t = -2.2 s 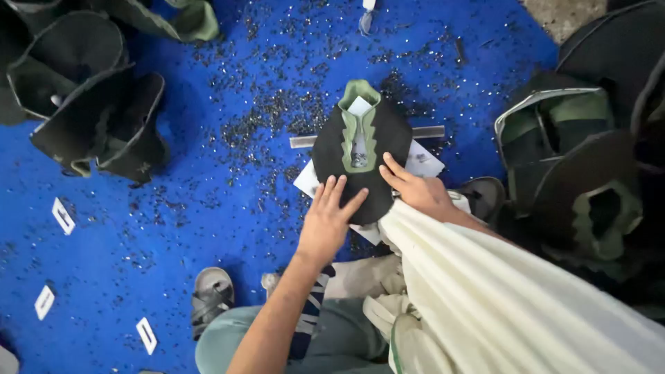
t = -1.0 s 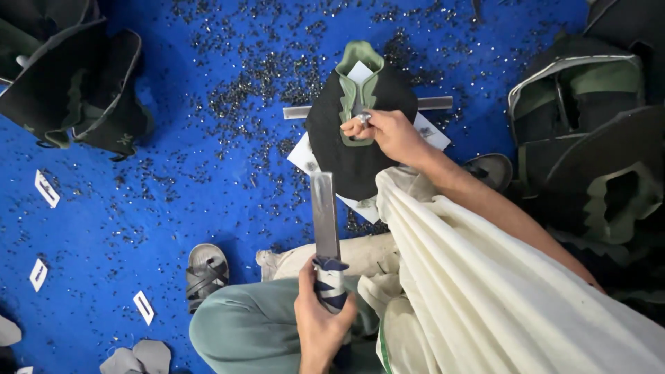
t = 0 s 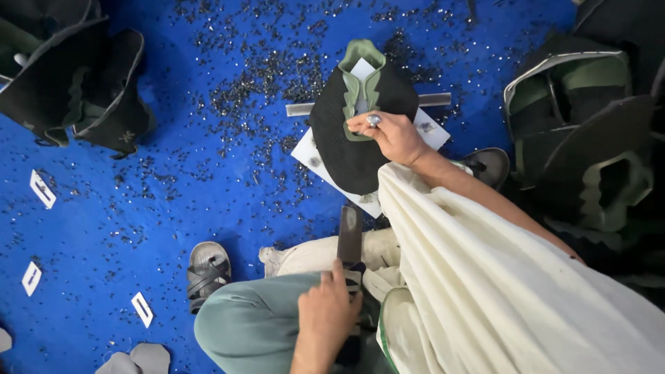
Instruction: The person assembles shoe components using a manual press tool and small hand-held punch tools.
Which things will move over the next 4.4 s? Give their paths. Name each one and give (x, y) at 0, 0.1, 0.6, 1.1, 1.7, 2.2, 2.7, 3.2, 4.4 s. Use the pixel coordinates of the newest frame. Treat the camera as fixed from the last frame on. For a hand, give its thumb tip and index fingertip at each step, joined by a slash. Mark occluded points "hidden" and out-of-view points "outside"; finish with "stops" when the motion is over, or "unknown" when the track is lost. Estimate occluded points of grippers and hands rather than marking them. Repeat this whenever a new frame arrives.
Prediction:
left hand: (359, 295)/(333, 260) (356, 275)/(339, 234) (356, 266)/(351, 230) (352, 236)/(346, 208) (358, 223)/(354, 200) (362, 254)/(354, 219) (368, 255)/(366, 226) (388, 255)/(381, 238) (444, 283)/(454, 237)
right hand: (365, 126)/(355, 121) (365, 125)/(356, 121) (367, 123)/(368, 126) (370, 122)/(371, 126) (369, 127)/(362, 122) (365, 126)/(358, 122) stops

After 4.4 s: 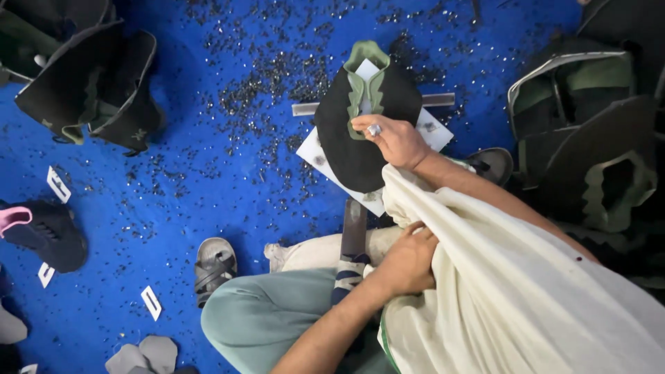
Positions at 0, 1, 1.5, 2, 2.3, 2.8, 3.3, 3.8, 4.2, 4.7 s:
left hand: (440, 279)/(451, 233) (453, 277)/(458, 233) (442, 278)/(442, 235) (450, 268)/(449, 232) (444, 260)/(444, 226) (442, 261)/(444, 229) (413, 255)/(418, 231) (346, 279)/(337, 261) (331, 250)/(320, 230) (351, 247)/(344, 225)

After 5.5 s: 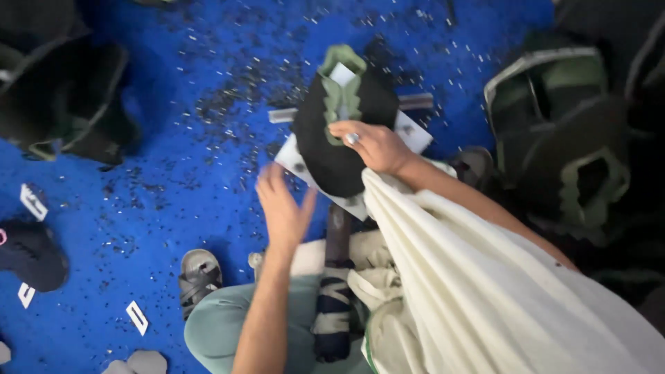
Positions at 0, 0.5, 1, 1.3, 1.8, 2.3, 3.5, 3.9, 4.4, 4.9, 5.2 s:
small metal hole punch: (351, 138) (354, 138) (359, 130) (362, 136) (353, 140) (355, 146) (375, 135) (375, 90) (374, 117) (352, 124) (357, 131)
left hand: (315, 192)/(289, 164) (316, 159)/(287, 141) (327, 227)/(313, 200) (304, 255)/(292, 235) (310, 235)/(305, 222) (300, 239)/(293, 224) (315, 248)/(307, 227) (314, 247)/(306, 228) (315, 269)/(300, 244) (352, 296)/(322, 256) (352, 296)/(320, 254)
right hand: (346, 141)/(336, 129) (347, 141)/(338, 130) (353, 133)/(344, 123) (356, 141)/(347, 132) (349, 142)/(340, 132) (348, 150)/(339, 138) (369, 134)/(365, 138) (360, 96)/(352, 95) (364, 131)/(356, 124) (346, 131)/(341, 134) (348, 137)/(338, 135)

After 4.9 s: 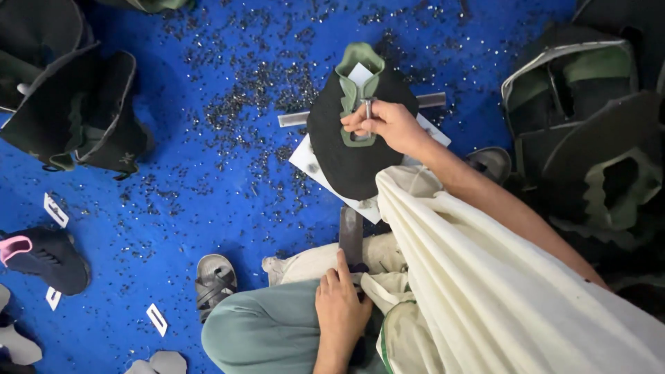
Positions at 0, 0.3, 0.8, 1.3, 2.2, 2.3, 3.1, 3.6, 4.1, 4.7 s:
small metal hole punch: (368, 114) (374, 121) (381, 114) (381, 112) (418, 96) (425, 91) (386, 69) (386, 74) (405, 89) (376, 67)
left hand: (368, 290)/(337, 250) (367, 290)/(335, 248) (402, 203)/(378, 161) (421, 212)/(414, 176) (383, 236)/(364, 196) (362, 266)/(338, 231) (369, 290)/(334, 250) stops
right hand: (362, 122)/(356, 125) (365, 128)/(353, 126) (375, 107)/(366, 113) (375, 109)/(367, 114) (410, 91)/(403, 87) (415, 89)/(410, 83) (375, 79)/(372, 74) (376, 84)/(373, 80) (395, 89)/(394, 84) (367, 73)/(363, 73)

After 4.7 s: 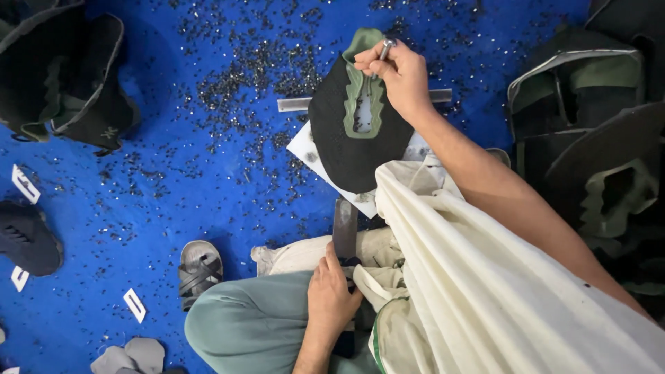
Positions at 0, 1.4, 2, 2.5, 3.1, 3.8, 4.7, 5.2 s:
flat metal bar with cloth-wrapped handle: (345, 262) (345, 262) (346, 263) (345, 263) (345, 260) (310, 274) (293, 325) (276, 216)
small metal hole punch: (382, 55) (385, 84) (385, 100) (386, 105) (373, 121) (369, 125) (376, 92) (376, 79)
left hand: (363, 283)/(328, 243) (362, 281)/(328, 242) (362, 283)/(329, 242) (362, 284)/(329, 243) (359, 289)/(331, 253) (339, 330)/(282, 275) (339, 280)/(296, 267) (353, 244)/(312, 234)
right hand: (373, 62)/(369, 61) (378, 92)/(369, 89) (377, 107)/(369, 104) (379, 110)/(372, 109) (374, 117)/(360, 118) (370, 125)/(357, 120) (370, 101)/(366, 103) (371, 82)/(367, 83)

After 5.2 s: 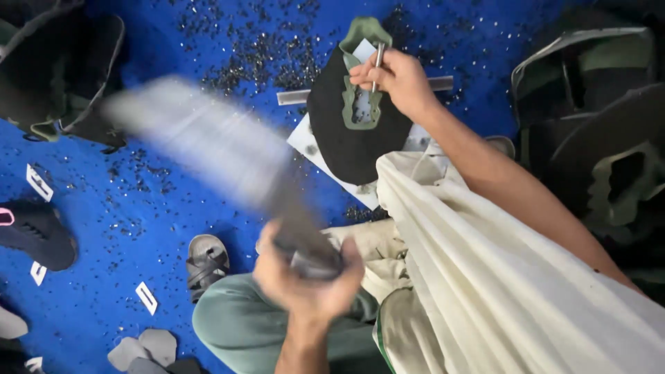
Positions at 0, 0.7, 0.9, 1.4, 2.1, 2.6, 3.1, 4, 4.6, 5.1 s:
flat metal bar with cloth-wrapped handle: (275, 208) (292, 302) (357, 144) (287, 324) (252, 244) (319, 192) (327, 181) (315, 198) (348, 132) (327, 261)
small metal hole punch: (377, 65) (377, 57) (378, 53) (382, 40) (344, 91) (352, 93) (350, 88) (348, 78) (477, 66) (576, 56)
left hand: (354, 234)/(313, 225) (349, 241)/(308, 237) (365, 185)/(338, 168) (355, 284)/(276, 289) (336, 274)/(298, 260) (345, 217)/(323, 211) (347, 206)/(326, 203) (347, 195)/(324, 189) (358, 169)/(329, 149) (318, 165)/(277, 145)
right hand: (372, 69)/(368, 70) (369, 62)/(368, 64) (368, 86)/(356, 72) (371, 37)/(371, 42) (336, 101)/(335, 103) (342, 99)/(332, 96) (343, 91)/(332, 88) (346, 78)/(340, 69) (364, 63)/(349, 59) (552, 35)/(576, 31)

